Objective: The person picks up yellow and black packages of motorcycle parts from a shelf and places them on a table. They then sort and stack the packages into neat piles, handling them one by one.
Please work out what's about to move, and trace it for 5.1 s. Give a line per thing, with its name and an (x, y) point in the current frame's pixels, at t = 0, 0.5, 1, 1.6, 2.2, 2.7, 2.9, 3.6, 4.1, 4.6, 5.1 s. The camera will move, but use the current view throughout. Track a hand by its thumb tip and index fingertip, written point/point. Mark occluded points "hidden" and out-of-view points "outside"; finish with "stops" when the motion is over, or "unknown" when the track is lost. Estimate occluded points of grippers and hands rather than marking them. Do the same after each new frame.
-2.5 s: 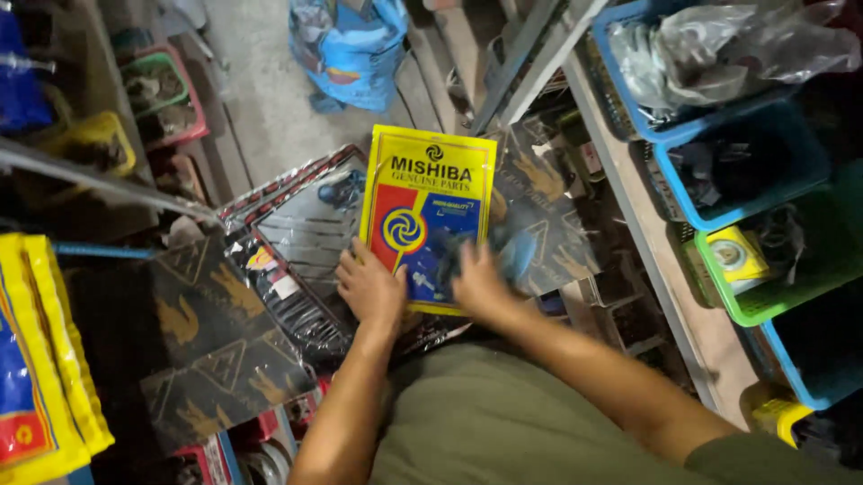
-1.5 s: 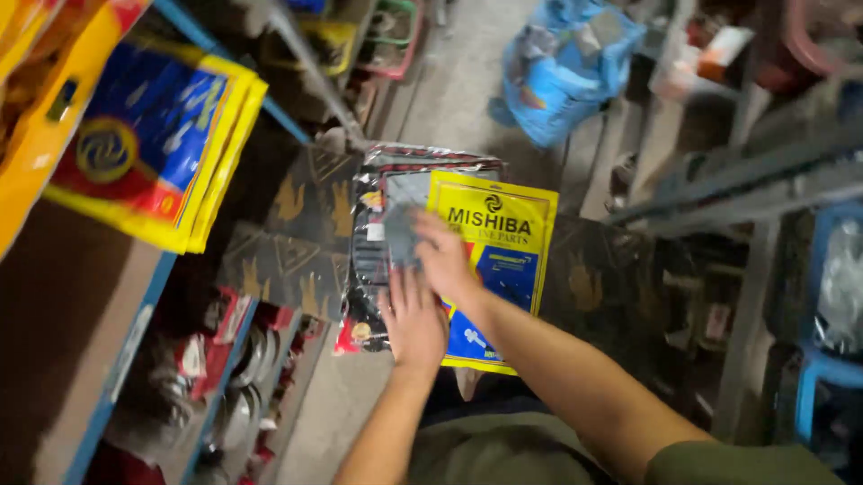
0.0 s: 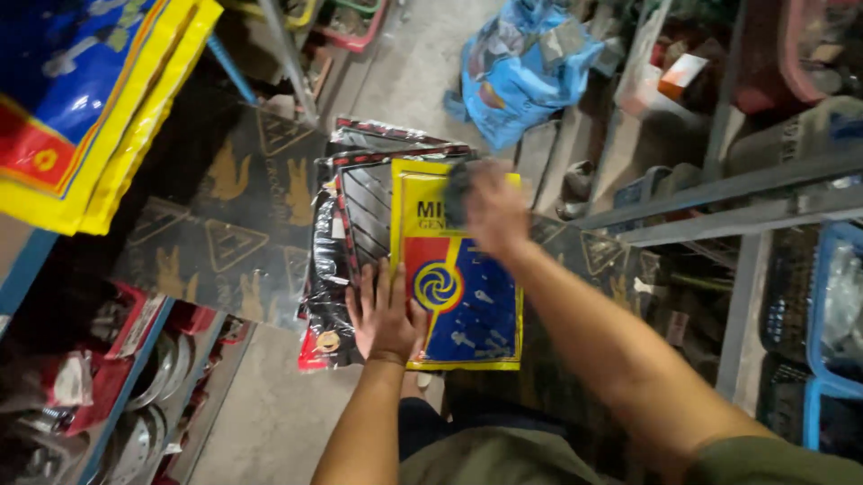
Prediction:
yellow Mishiba parts package: (456, 265) (459, 267) (463, 272) (463, 279) (461, 277) (480, 267) (487, 267) (434, 267) (425, 263) (435, 257) (456, 252)
gray-blue wiping cloth: (461, 193) (428, 285) (399, 218) (519, 233) (497, 217) (522, 329) (532, 309) (536, 242) (422, 180) (486, 183) (558, 316)
left hand: (411, 302)/(402, 263) (413, 310)/(403, 265) (415, 310)/(402, 269) (419, 310)/(410, 269) (423, 303)/(412, 269) (438, 255)/(432, 250) (441, 253)/(440, 251) (404, 341)/(380, 287) (406, 344)/(383, 288) (407, 348)/(396, 287) (414, 309)/(424, 291)
right hand: (470, 188)/(462, 182) (433, 312)/(430, 274) (405, 221)/(396, 194) (524, 245)/(534, 218) (498, 233)/(515, 202) (499, 354)/(508, 324) (502, 337)/(515, 307) (503, 249)/(520, 233) (426, 193)/(430, 166) (459, 221)/(466, 187) (524, 334)/(545, 315)

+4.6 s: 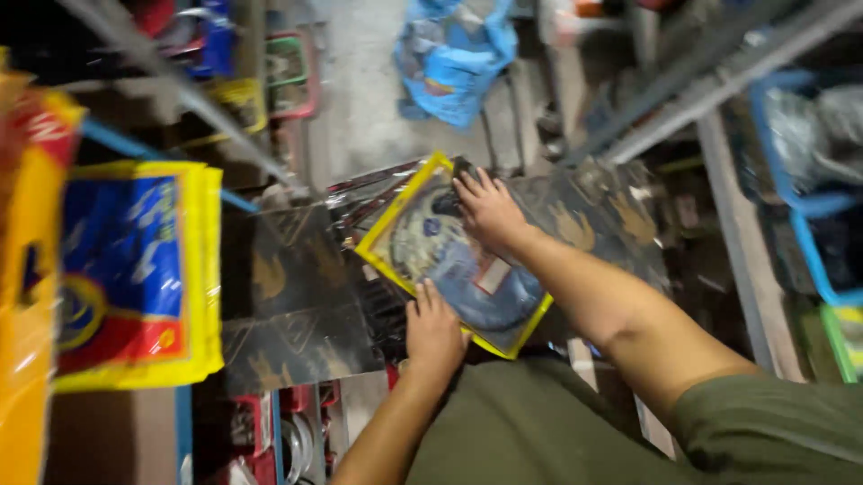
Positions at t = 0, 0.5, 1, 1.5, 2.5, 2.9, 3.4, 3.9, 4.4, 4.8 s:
yellow Mishiba parts package: (454, 256) (468, 243) (478, 252) (483, 267) (453, 253) (458, 273) (452, 274) (455, 263) (454, 266) (428, 269)
gray-blue wiping cloth: (462, 178) (576, 248) (531, 287) (489, 216) (419, 329) (434, 249) (406, 202) (390, 229) (391, 285) (417, 353)
left hand: (471, 336)/(437, 295) (460, 303)/(460, 286) (487, 328)/(481, 324) (512, 338)/(512, 332) (437, 344)/(408, 353) (410, 316)/(401, 326) (416, 342)/(411, 351) (421, 346)/(414, 350) (421, 352)/(412, 355) (415, 366)/(406, 371)
right hand: (457, 218)/(449, 189) (556, 277)/(565, 253) (552, 305)/(530, 273) (522, 230)/(483, 196) (441, 331)/(419, 313) (447, 268)/(423, 248) (416, 217)/(402, 195) (411, 256)/(386, 241) (407, 286)/(384, 281) (434, 344)/(408, 328)

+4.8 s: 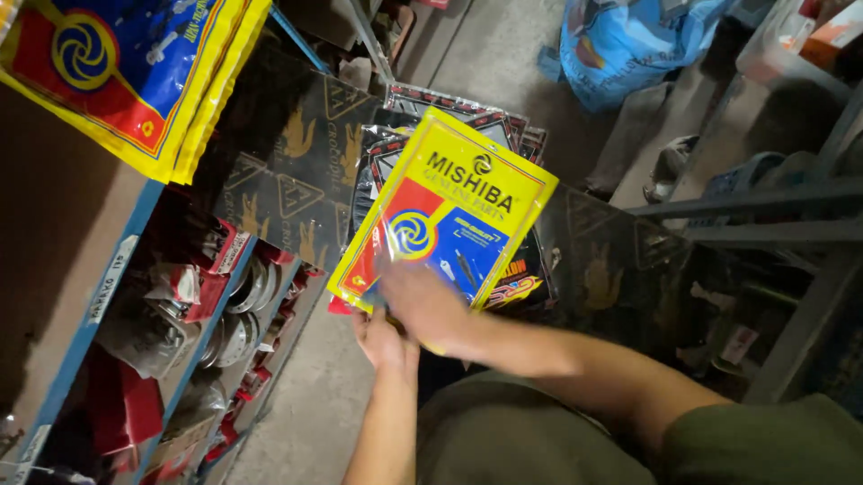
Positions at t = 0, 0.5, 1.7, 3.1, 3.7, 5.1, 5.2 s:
yellow Mishiba parts package: (444, 226) (444, 223) (441, 220) (427, 241) (391, 265) (253, 128) (237, 125)
gray-blue wiping cloth: (382, 290) (456, 202) hidden (485, 166) (468, 263) hidden hidden
left hand: (377, 299)/(367, 298) (403, 295)/(351, 266) (374, 241)/(371, 237) (391, 279)/(387, 271) (345, 314)/(344, 293) (255, 214)/(247, 181) (249, 201)/(251, 180)
right hand: (402, 293)/(389, 265) (453, 231)/(445, 203) (411, 214)/(408, 185) (449, 192)/(471, 161) (470, 283)/(472, 254) (313, 111)/(303, 67) (291, 153)/(238, 122)

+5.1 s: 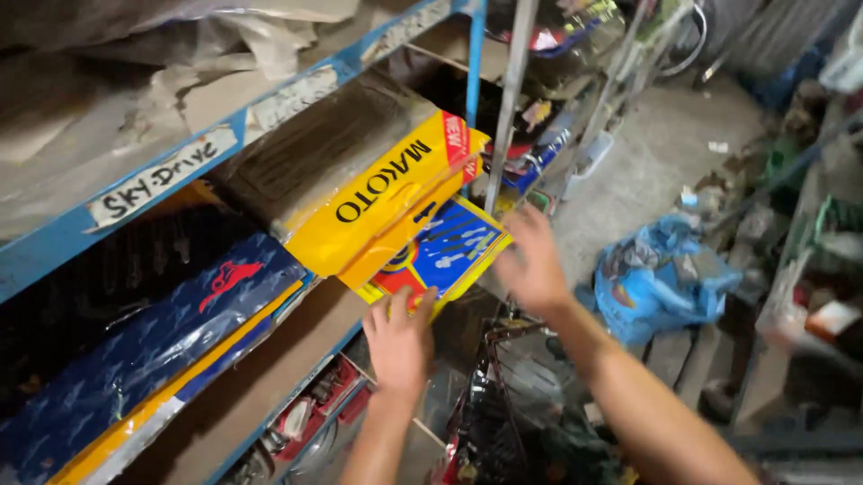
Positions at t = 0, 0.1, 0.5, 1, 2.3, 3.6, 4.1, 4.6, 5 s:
yellow Mishiba parts package: (431, 253) (422, 249) (421, 248) (411, 247) (420, 214) stops
gray-blue wiping cloth: hidden hidden hidden hidden (531, 417) (548, 352) (567, 410) (543, 357) (555, 374)
left hand: (423, 318)/(430, 290) (415, 307)/(423, 290) (418, 295)/(411, 270) (434, 307)/(424, 283) (539, 384)/(534, 347) (543, 374)/(539, 334) (575, 436)/(565, 405) (545, 379)/(533, 346) (553, 388)/(547, 357)
right hand: (498, 252)/(500, 224) (475, 278)/(458, 249) (457, 255)/(444, 237) (481, 289)/(474, 271) (547, 430)/(557, 401) (560, 345)/(561, 340) (561, 338)/(560, 332) (555, 339)/(555, 336) (555, 332)/(556, 331)

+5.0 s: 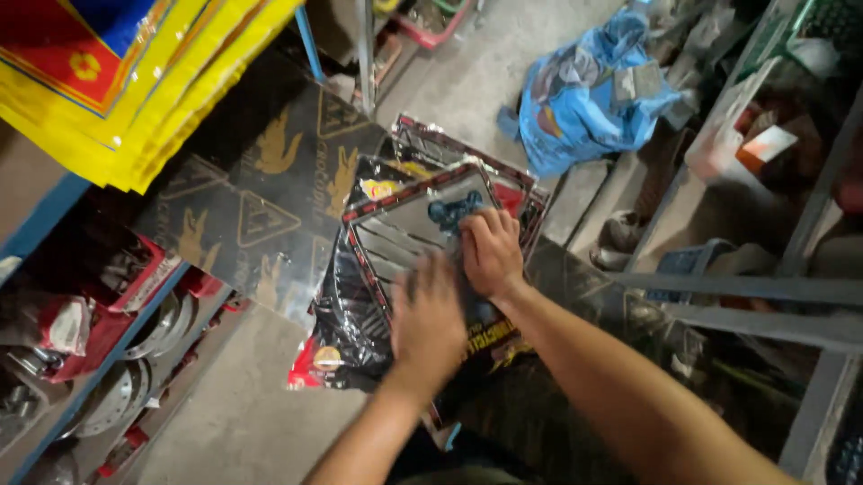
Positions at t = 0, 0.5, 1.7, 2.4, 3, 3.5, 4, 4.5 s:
gray-blue wiping cloth: (458, 286) (481, 354) (505, 318) (531, 303) (505, 259) (492, 230) (537, 293) (527, 283)
black motorcycle cable package: (442, 276) (441, 267) (455, 281) (454, 293) (464, 292) (458, 297) (449, 295) (441, 300)
left hand: (454, 304)/(450, 263) (468, 348)/(454, 301) (401, 295)/(386, 238) (396, 322)/(386, 277) (399, 330)/(387, 287) (389, 328)/(397, 276) (392, 338)/(398, 273) (387, 343)/(390, 281)
right hand: (460, 231)/(461, 229) (468, 227)/(468, 220) (469, 332)/(506, 296) (481, 325)/(509, 296) (472, 269)/(506, 241) (458, 247)/(493, 215) (509, 290)/(547, 283) (501, 284)/(530, 260)

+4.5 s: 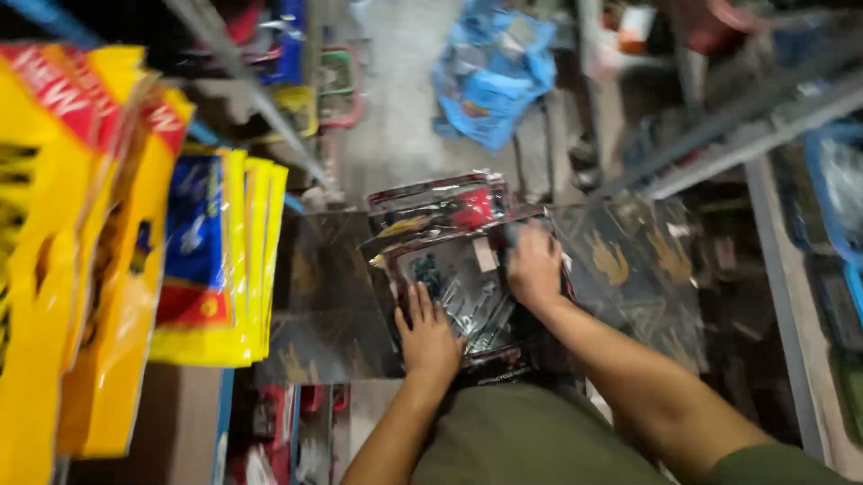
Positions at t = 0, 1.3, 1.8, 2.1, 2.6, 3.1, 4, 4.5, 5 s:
gray-blue wiping cloth: (519, 234) (523, 217) (545, 278) (489, 299) (407, 264) (444, 248) (508, 220) (436, 247) (398, 278)
left hand: (463, 337)/(435, 299) (469, 336)/(439, 298) (455, 324)/(430, 299) (450, 325)/(431, 300) (464, 348)/(439, 310) (435, 320)/(422, 295) (421, 299)/(410, 294) (416, 319)/(390, 304) (420, 321)/(409, 323)
right hand: (503, 248)/(510, 219) (518, 241)/(522, 211) (537, 299)/(543, 274) (492, 323)/(483, 292) (415, 285)/(398, 272) (472, 288)/(467, 271) (495, 238)/(499, 209) (435, 283)/(419, 259) (418, 309)/(391, 290)

